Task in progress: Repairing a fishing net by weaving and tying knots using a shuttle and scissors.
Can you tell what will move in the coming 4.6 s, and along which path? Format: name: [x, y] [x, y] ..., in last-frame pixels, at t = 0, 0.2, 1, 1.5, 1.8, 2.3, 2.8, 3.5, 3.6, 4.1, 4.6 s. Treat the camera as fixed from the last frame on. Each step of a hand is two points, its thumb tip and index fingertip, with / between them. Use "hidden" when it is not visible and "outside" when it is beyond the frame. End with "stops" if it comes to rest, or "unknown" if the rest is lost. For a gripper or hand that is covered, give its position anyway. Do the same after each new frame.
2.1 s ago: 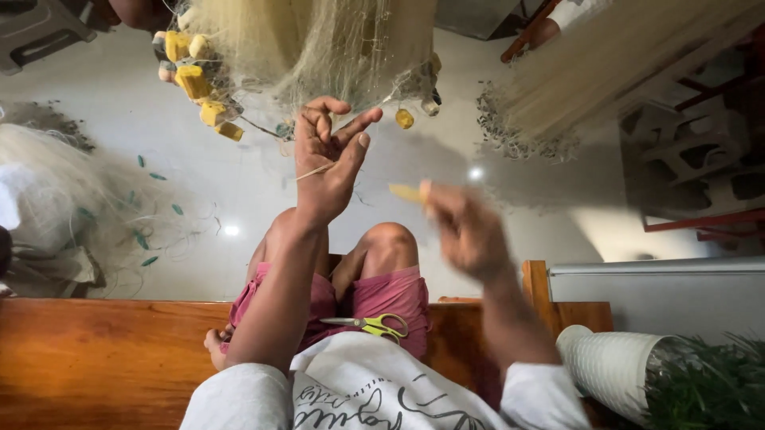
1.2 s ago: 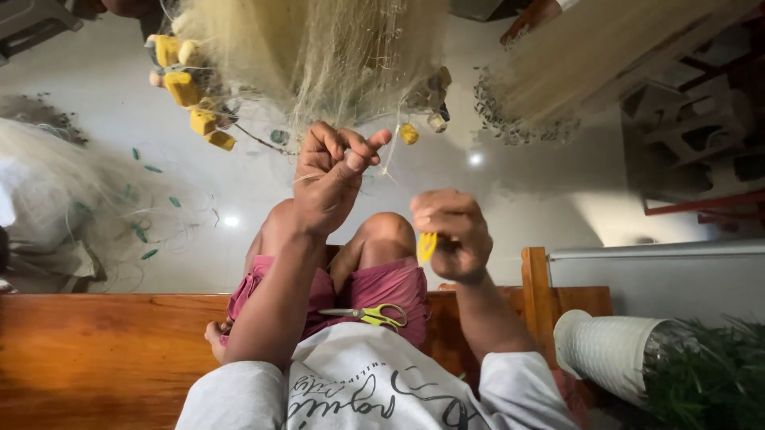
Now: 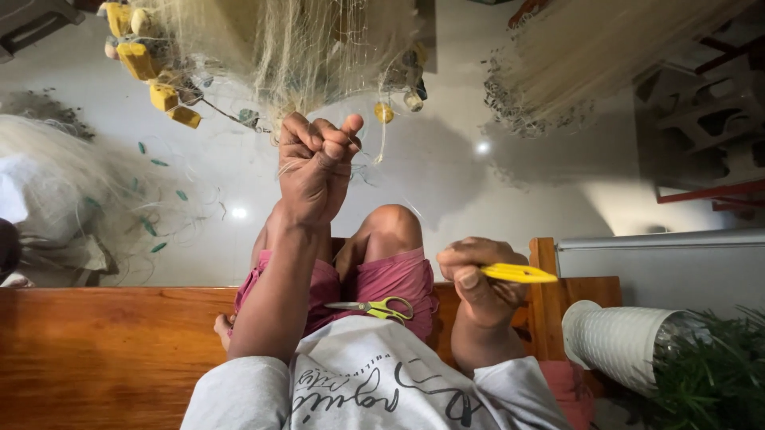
yellow netting shuttle: [508, 272] [505, 285] [412, 128] [361, 108] [650, 173] [439, 215] [446, 198] [419, 145] [422, 143] [432, 158] [452, 161]
pale fishing net with yellow floats: [287, 54] [292, 55] [300, 50] [293, 44] [290, 44] [297, 50] [310, 55] [298, 53] [296, 53] [290, 54] [291, 61]
left hand: [334, 145]/[313, 146] [339, 144]/[316, 145] [297, 120]/[301, 136] [336, 116]/[330, 120] [321, 109]/[326, 119] [295, 105]/[315, 123] [309, 170]/[323, 166] [298, 185]/[318, 186] [287, 181]/[306, 180] [349, 163]/[354, 161] [286, 165]/[297, 169]
right hand: [461, 271]/[444, 256] [447, 279]/[430, 270] [410, 129]/[404, 109] [344, 126]/[348, 87] [594, 177]/[558, 154] [424, 215]/[421, 215] [428, 197]/[417, 195] [376, 149]/[373, 154] [382, 145]/[376, 149] [390, 159]/[388, 160] [421, 158]/[419, 162]

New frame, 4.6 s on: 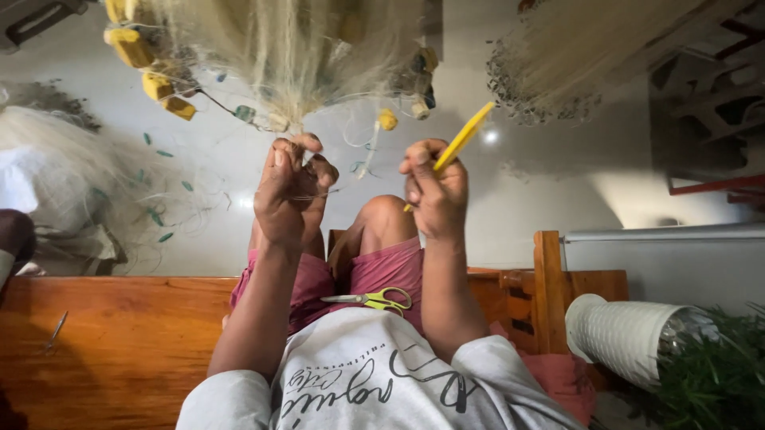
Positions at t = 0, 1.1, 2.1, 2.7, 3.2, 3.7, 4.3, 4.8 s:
yellow netting shuttle: [449, 153] [348, 244] [413, 181] [372, 97] [383, 275] [366, 139] [419, 151] [478, 188]
pale fishing net with yellow floats: [282, 50] [290, 14] [294, 25] [296, 36] [279, 34] [263, 32] [268, 33] [268, 43]
left hand: [279, 158]/[291, 161] [275, 200]/[344, 203] [261, 128]/[286, 127] [322, 145]/[337, 148] [343, 148]/[324, 134] [319, 126]/[310, 123] [307, 131]/[295, 127] [302, 147]/[292, 138]
right hand: [417, 151]/[415, 154] [331, 239]/[320, 228] [422, 189]/[396, 188] [357, 108]/[380, 81] [379, 267]/[368, 261] [381, 152]/[373, 125] [405, 161]/[407, 145] [449, 190]/[435, 187]

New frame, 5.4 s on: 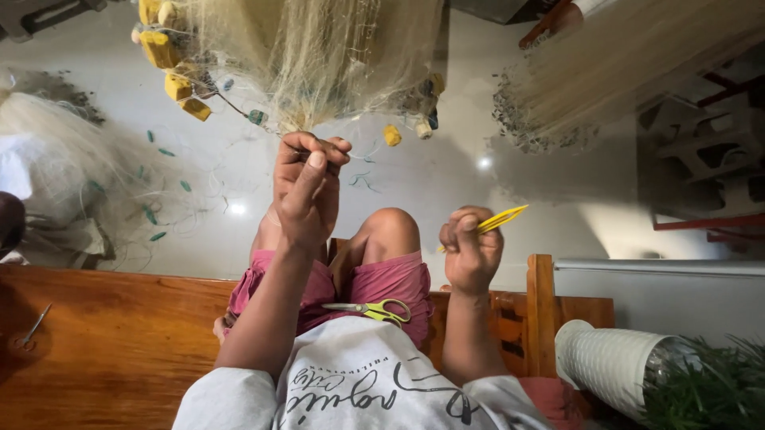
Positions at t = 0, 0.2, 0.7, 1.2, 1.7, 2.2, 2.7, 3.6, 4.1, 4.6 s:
yellow netting shuttle: [488, 225] [505, 223] [417, 170] [382, 116] [686, 205] [423, 237] [418, 50] [442, 114] [436, 57] [437, 108]
pale fishing net with yellow floats: [301, 55] [301, 55] [307, 45] [316, 39] [318, 40] [321, 44] [315, 46] [341, 41] [344, 40] [331, 40]
left hand: [319, 155]/[316, 148] [323, 157]/[315, 150] [324, 126]/[322, 136] [352, 114]/[343, 119] [346, 108]/[341, 110] [375, 120]/[350, 113] [339, 118]/[346, 107] [380, 114]/[335, 112] [349, 129]/[318, 126] [321, 136]/[320, 132]
right hand: [469, 220]/[455, 217] [488, 215]/[478, 215] [439, 185]/[430, 176] [382, 127]/[399, 84] [674, 211]/[661, 180] [396, 225]/[387, 219] [381, 68]/[357, 76] [395, 115]/[391, 125] [411, 70]/[376, 76] [391, 118]/[387, 127]

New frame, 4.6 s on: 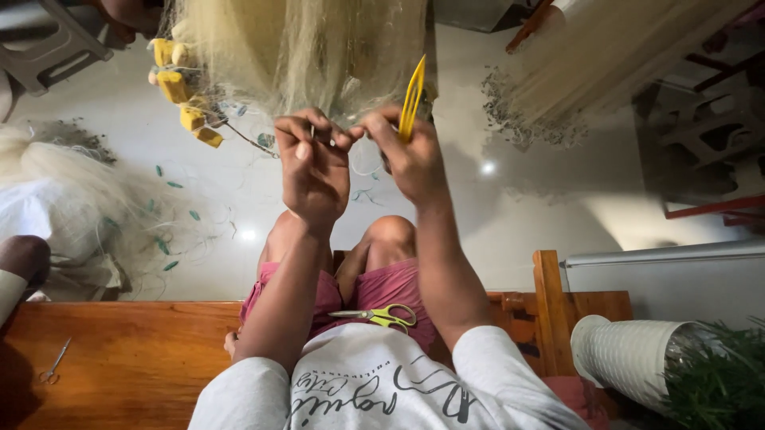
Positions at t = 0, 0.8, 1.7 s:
yellow netting shuttle: [409, 110] [610, 210] [399, 110]
pale fishing net with yellow floats: [304, 57] [267, 63] [298, 54]
left hand: [302, 144]/[302, 142] [303, 158]/[287, 153] [338, 165]/[315, 143]
right hand: [366, 123]/[365, 132] [626, 224]/[628, 196] [389, 118]/[386, 106]

